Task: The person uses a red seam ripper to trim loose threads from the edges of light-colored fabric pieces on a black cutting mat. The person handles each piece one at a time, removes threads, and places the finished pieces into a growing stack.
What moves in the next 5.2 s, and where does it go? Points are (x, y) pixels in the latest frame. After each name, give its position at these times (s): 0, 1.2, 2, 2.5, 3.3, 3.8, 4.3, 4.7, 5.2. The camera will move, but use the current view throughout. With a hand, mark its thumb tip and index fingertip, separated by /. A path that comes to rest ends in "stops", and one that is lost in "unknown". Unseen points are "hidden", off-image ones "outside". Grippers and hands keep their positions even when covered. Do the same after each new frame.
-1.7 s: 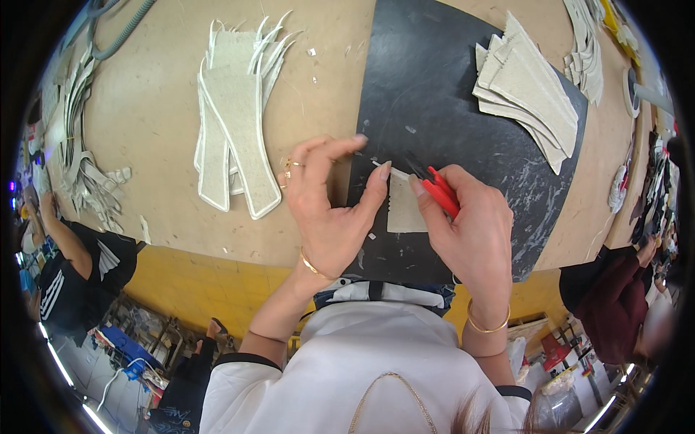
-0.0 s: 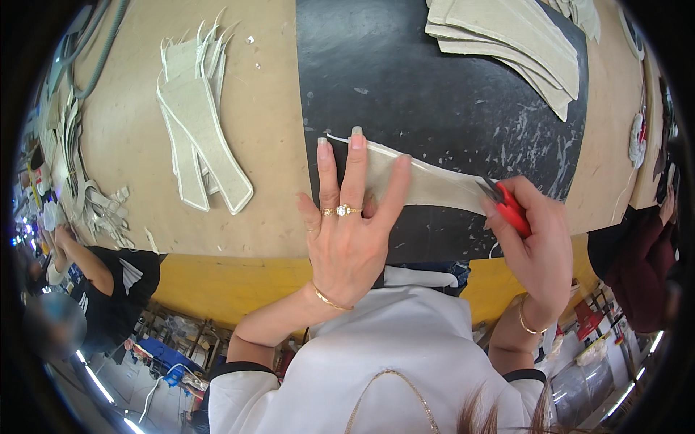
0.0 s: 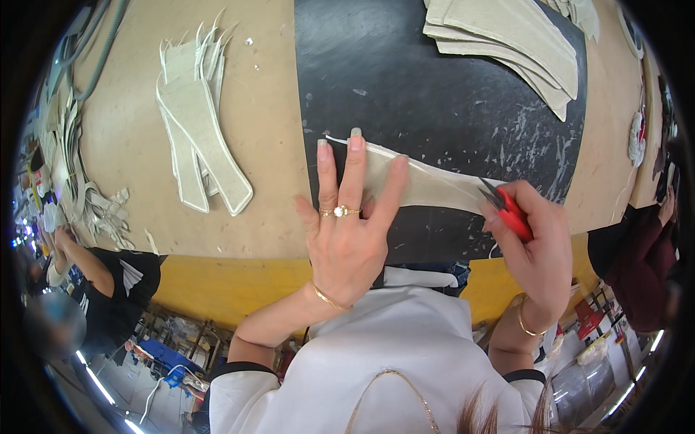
red thread snips: (508, 210) (582, 220) (626, 139) (645, 134) (505, 208) (441, 168) (436, 154) (438, 156) (432, 156)
thin white tape strip: (428, 168) (545, 166) (591, 167) (592, 174) (428, 189) (381, 148) stops
left hand: (354, 206)/(396, 160) (541, 194)/(556, 178) (618, 137)/(606, 127) (615, 124)/(608, 122) (406, 204)/(432, 167) (343, 156)/(332, 148) (347, 140)/(335, 139) (348, 146)/(336, 143) (332, 151)/(319, 135)
right hand: (483, 220)/(495, 205) (560, 201)/(548, 196) (637, 142)/(616, 123) (641, 137)/(628, 115) (446, 217)/(432, 215) (407, 168)/(426, 186) (413, 157)/(441, 179) stops

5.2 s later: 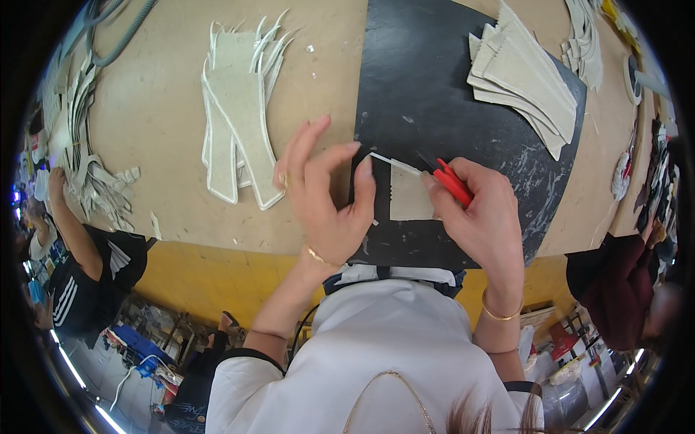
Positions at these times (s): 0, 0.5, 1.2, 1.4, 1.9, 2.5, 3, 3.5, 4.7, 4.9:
red thread snips: (448, 181) (459, 186) (532, 233) (542, 245) (542, 246) (599, 234) (482, 199) (474, 209) (463, 190) (474, 208)
thin white tape strip: (406, 167) (418, 173) (446, 188) (448, 191) (448, 193) (460, 192) (451, 190) (446, 189) (436, 177) (445, 190)
left hand: (365, 166)/(360, 151) (384, 208)/(398, 171) (378, 208)/(398, 162) (374, 209)/(397, 159) (371, 207)/(424, 177) (390, 218)/(418, 175) (400, 219)/(423, 177) (405, 219)/(426, 178) (401, 218)/(424, 179) (389, 221)/(426, 179)
right hand: (434, 182)/(454, 200) (444, 187)/(458, 202) (509, 227)/(516, 240) (520, 238)/(525, 246) (524, 245)/(530, 251) (584, 223)/(588, 221) (467, 202)/(483, 189) (467, 213)/(478, 192) (451, 195)/(468, 205) (465, 209)/(480, 215)

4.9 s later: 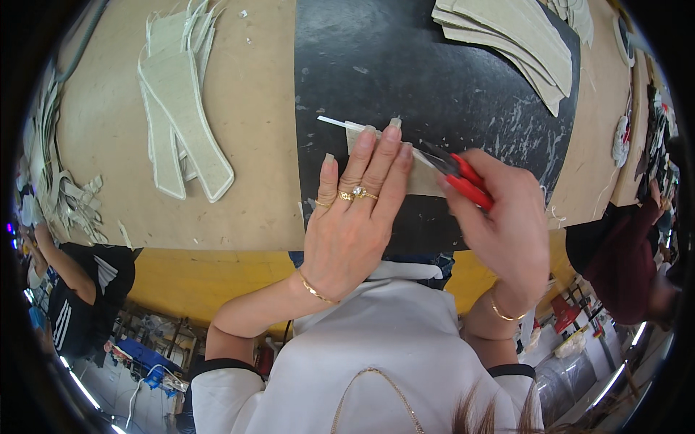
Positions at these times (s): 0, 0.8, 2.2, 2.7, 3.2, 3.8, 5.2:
red thread snips: (462, 178) (545, 208) (547, 191) (539, 187) (542, 235) (532, 181) (533, 187)
curved beige fabric piece: (421, 177) (421, 177) (424, 175) (432, 176) (436, 178) (437, 175) (438, 181)
thin white tape strip: (424, 158) (446, 172) (449, 166) (458, 166) (462, 178) (446, 165) (470, 166)
left hand: (361, 202)/(399, 148) (358, 199)/(422, 163) (376, 207)/(427, 164) (403, 207)/(435, 164) (401, 207)/(431, 159) (412, 205)/(459, 168) (433, 207)/(485, 173)
right hand: (450, 179)/(470, 185) (523, 208)/(534, 212) (524, 187)/(536, 200) (522, 185)/(535, 200) (529, 228)/(539, 221) (521, 187)/(534, 192) (523, 181)/(533, 188)

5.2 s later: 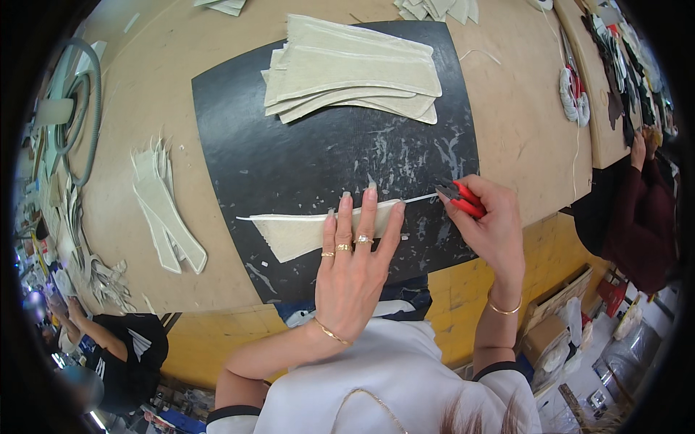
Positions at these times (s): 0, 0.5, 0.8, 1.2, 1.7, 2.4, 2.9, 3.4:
red thread snips: (462, 199) (408, 212) (398, 262) (403, 183) (377, 203) (386, 219) (371, 271) (362, 274)
curved beige fabric piece: (323, 231) (317, 225) (320, 225) (323, 237) (326, 244) (332, 243) (333, 247) (332, 249)
thin white tape strip: (383, 204) (348, 170) (350, 191) (355, 195) (351, 207) (348, 208) (354, 215) (353, 216)
left hand: (365, 249)/(398, 205) (317, 228)/(327, 184) (319, 231)/(327, 189) (319, 232)/(332, 200) (327, 239)/(339, 211) (326, 241)/(336, 213) (320, 239)/(336, 214) (319, 240)/(337, 215)
right hand: (448, 196)/(462, 199) (405, 211)/(395, 191) (395, 236)/(381, 211) (372, 198)/(392, 197) (365, 219)/(392, 214) (377, 222)/(379, 211) (373, 252)/(364, 231) (375, 252)/(360, 229)

